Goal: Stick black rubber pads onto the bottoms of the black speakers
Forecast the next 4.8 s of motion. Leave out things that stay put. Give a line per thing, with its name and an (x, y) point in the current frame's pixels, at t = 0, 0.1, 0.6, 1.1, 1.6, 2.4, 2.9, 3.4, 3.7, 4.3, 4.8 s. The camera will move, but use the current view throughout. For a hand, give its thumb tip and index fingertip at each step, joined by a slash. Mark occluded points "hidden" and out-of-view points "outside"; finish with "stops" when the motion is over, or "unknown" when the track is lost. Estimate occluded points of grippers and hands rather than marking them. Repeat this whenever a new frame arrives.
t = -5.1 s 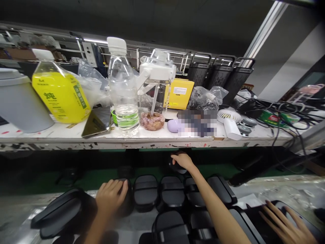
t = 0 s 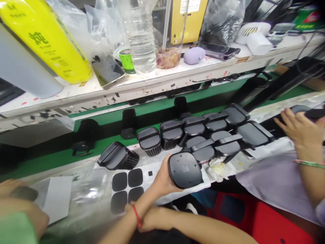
black speaker with handle: (184, 170) (184, 169) (191, 186) (192, 183) (188, 183) (182, 181) (182, 181) (181, 181) (181, 181) (181, 179) (178, 181)
black rubber pad: hidden hidden (196, 187) (193, 181) (190, 184) (184, 182) (184, 183) (183, 182) (183, 182) (182, 181) (179, 182)
left hand: (187, 190)/(173, 154) (184, 191)/(174, 153) (194, 210)/(180, 168) (201, 216)/(174, 166) (184, 208)/(173, 167) (163, 181)/(172, 165) (175, 191)/(172, 164) (179, 199)/(168, 164) (177, 198)/(169, 164) (174, 178)/(169, 161) (170, 178)/(170, 164)

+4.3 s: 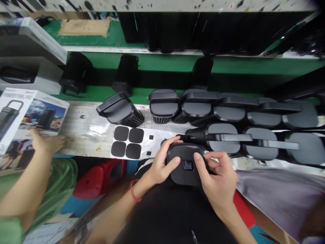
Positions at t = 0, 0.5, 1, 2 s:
black speaker with handle: (186, 163) (182, 163) (180, 162) (180, 158)
black rubber pad: (187, 165) (183, 165) (180, 164) (180, 160)
left hand: (179, 159)/(179, 138) (174, 156)/(178, 142) (169, 142)/(176, 143) (176, 158)/(170, 132)
right hand: (195, 155)/(203, 162) (203, 166)/(208, 143) (195, 155)/(192, 136) (187, 156)/(189, 136)

